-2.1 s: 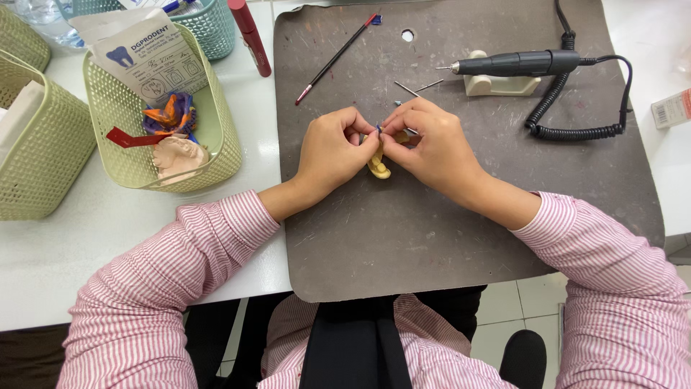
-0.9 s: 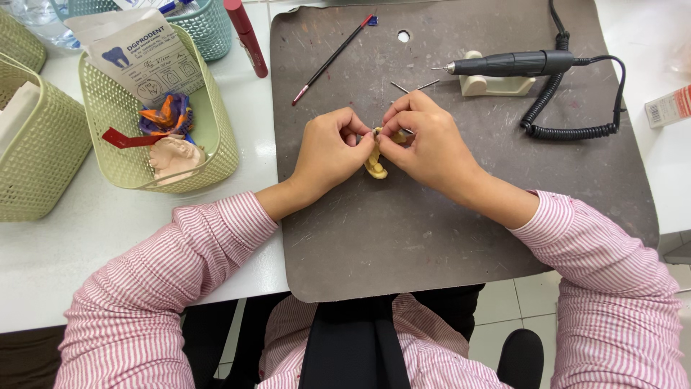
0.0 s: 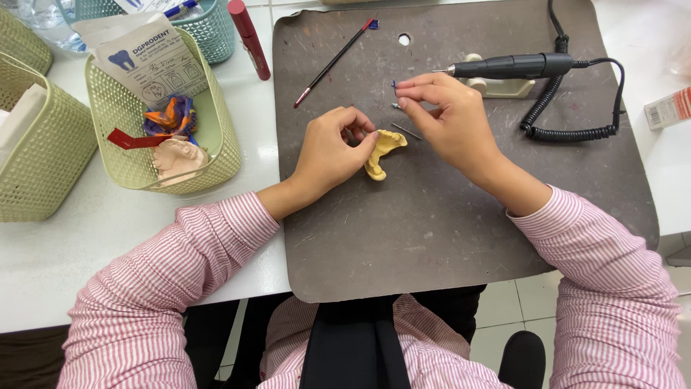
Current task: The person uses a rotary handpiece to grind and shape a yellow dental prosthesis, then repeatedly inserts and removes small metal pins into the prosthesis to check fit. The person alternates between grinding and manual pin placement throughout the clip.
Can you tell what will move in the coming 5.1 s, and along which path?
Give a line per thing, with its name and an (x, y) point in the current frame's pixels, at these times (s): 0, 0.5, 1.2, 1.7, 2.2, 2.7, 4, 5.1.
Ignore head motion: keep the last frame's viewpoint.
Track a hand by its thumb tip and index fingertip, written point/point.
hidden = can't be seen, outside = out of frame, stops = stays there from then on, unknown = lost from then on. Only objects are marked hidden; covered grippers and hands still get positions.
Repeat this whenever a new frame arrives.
black rotary handpiece with coiled cord: (512, 66) (512, 66) (512, 66) (514, 67) (549, 57) outside outside (456, 187)
tiny tooth-coloured dental crown: (376, 132) (376, 116) hidden hidden hidden hidden hidden (393, 154)
small scrap of blue articulating paper: (394, 84) hidden hidden (403, 105) stops
left hand: (375, 135)/(369, 133) (371, 120)/(375, 115) (354, 127)/(351, 123) (364, 126)/(358, 117) (413, 224)/(412, 215) (405, 205)/(400, 199) (386, 131)/(388, 127) (387, 160)/(393, 152)
right hand: (402, 103)/(399, 93) (407, 102)/(422, 99) (407, 115)/(414, 115) (526, 50)/(495, 87) (556, 43)/(531, 68) outside outside (401, 161)/(402, 151)

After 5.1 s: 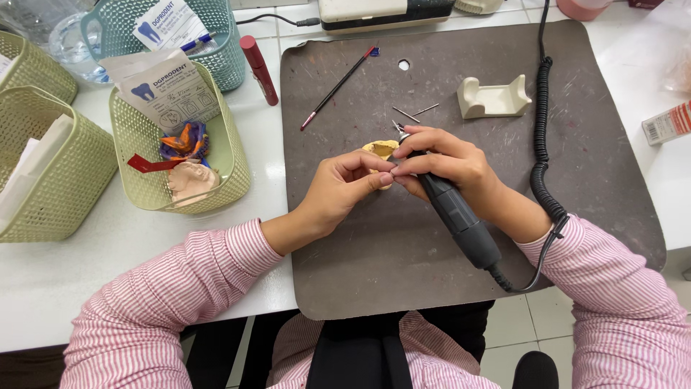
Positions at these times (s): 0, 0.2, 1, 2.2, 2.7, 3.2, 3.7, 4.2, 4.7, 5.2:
black rotary handpiece with coiled cord: (451, 205) (444, 204) (448, 199) (479, 206) (462, 213) (448, 224) stops
tiny tooth-coloured dental crown: (391, 173) (391, 171) (387, 180) (378, 165) stops
left hand: (385, 178)/(391, 170) (382, 175)/(387, 171) (382, 187)/(386, 180) (373, 172)/(379, 167) (378, 178)/(383, 172) (375, 173)/(383, 167) stops
right hand: (398, 179)/(398, 170) (397, 174)/(400, 165) (393, 182)/(398, 169) (423, 179)/(421, 151) (403, 181)/(410, 164) (392, 186)/(402, 177) stops

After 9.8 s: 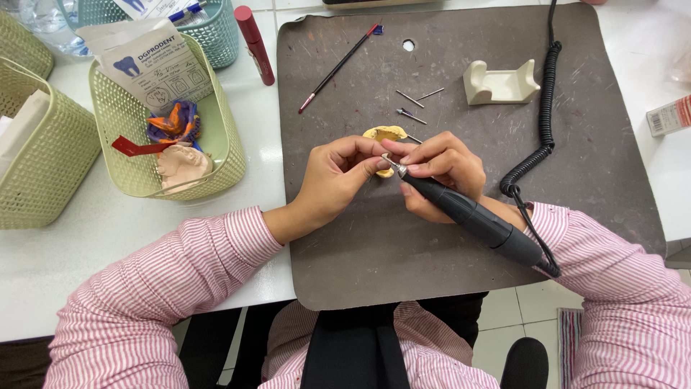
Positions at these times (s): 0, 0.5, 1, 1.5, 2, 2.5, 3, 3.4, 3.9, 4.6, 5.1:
black rotary handpiece with coiled cord: (472, 216) (472, 216) (471, 211) (469, 213) (468, 211) (472, 212) (491, 166) (525, 73) (500, 71) stops
tiny tooth-coloured dental crown: (384, 157) (385, 158) (387, 154) (385, 154) (384, 153) (386, 156) (387, 154) (393, 156) (386, 142) (391, 143) (387, 138)
left hand: (381, 162)/(386, 156) (382, 161)/(384, 155) (381, 160)/(384, 153) (380, 158)/(384, 151) (379, 158)/(382, 151) (381, 160)/(385, 154) (382, 159)/(386, 153) (388, 162)/(391, 155) (386, 148)/(387, 144) (391, 151)/(390, 144) (384, 143)/(387, 137)
right hand: (404, 177)/(415, 167) (405, 178)/(415, 166) (402, 175)/(413, 166) (400, 175)/(411, 166) (403, 174)/(413, 165) (405, 177)/(415, 167) (425, 137)/(432, 123) (492, 44)/(470, 70) (517, 30)/(493, 73) outside outside

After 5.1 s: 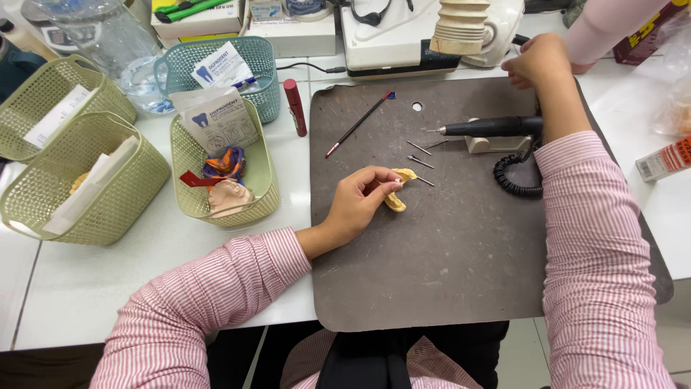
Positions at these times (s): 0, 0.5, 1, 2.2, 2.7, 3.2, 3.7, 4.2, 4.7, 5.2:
yellow dental arch model: (395, 187) (395, 187) (384, 183) (387, 186) (386, 186) (388, 186) (388, 187) (389, 184) (383, 183) (369, 171)
tiny tooth-coloured dental crown: (398, 180) (391, 180) (409, 163) (391, 172) (392, 173) (392, 173) (393, 174) hidden hidden hidden
left hand: (396, 184)/(398, 180) (387, 185)/(393, 177) (394, 188)/(371, 145) (403, 222)/(390, 173) (398, 218)/(391, 171) (394, 218)/(390, 159) (394, 217)/(391, 160) (394, 217)/(391, 160) (400, 215)/(386, 166) (398, 199)/(379, 147)
right hand: (506, 61)/(523, 53) (400, 188)/(393, 175) (413, 170)/(413, 156) (402, 177)/(395, 168) (403, 181)/(398, 170) (403, 180)/(400, 169) (403, 180)/(400, 169) (412, 173)/(401, 162) (424, 148)/(435, 156) (420, 166)/(420, 158)

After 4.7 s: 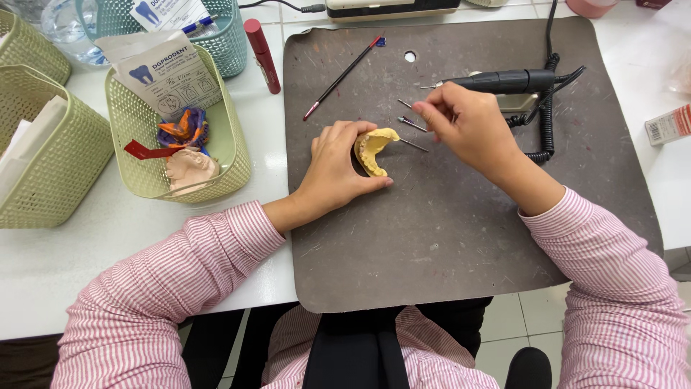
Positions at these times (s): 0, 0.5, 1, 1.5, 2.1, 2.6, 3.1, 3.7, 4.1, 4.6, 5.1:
yellow dental arch model: (369, 148) (353, 134) (355, 134) (362, 137) (367, 142) (379, 157) stops
small scrap of blue articulating paper: (406, 119) (407, 121) (412, 115) (394, 128) (392, 135) (387, 134) (384, 143) (381, 139) (385, 138) (386, 142) (384, 152)
left hand: (388, 185)/(373, 128) (386, 167)/(364, 105) (380, 155)/(361, 99) (379, 163)/(364, 106) (388, 173)/(373, 124) (382, 154)/(373, 126) (375, 147)/(374, 143) (370, 137)/(376, 138) (376, 142)/(382, 145) (376, 145)/(379, 143) (378, 149)/(377, 147)
right hand: (418, 106)/(429, 115) (412, 128)/(412, 117) (415, 120)/(419, 117) (404, 134)/(398, 129) (403, 137)/(394, 132) (399, 138)/(394, 129) (396, 147)/(395, 134) (394, 153)/(391, 139) (393, 145)/(393, 137) (393, 149)/(390, 142) (393, 160)/(388, 149)

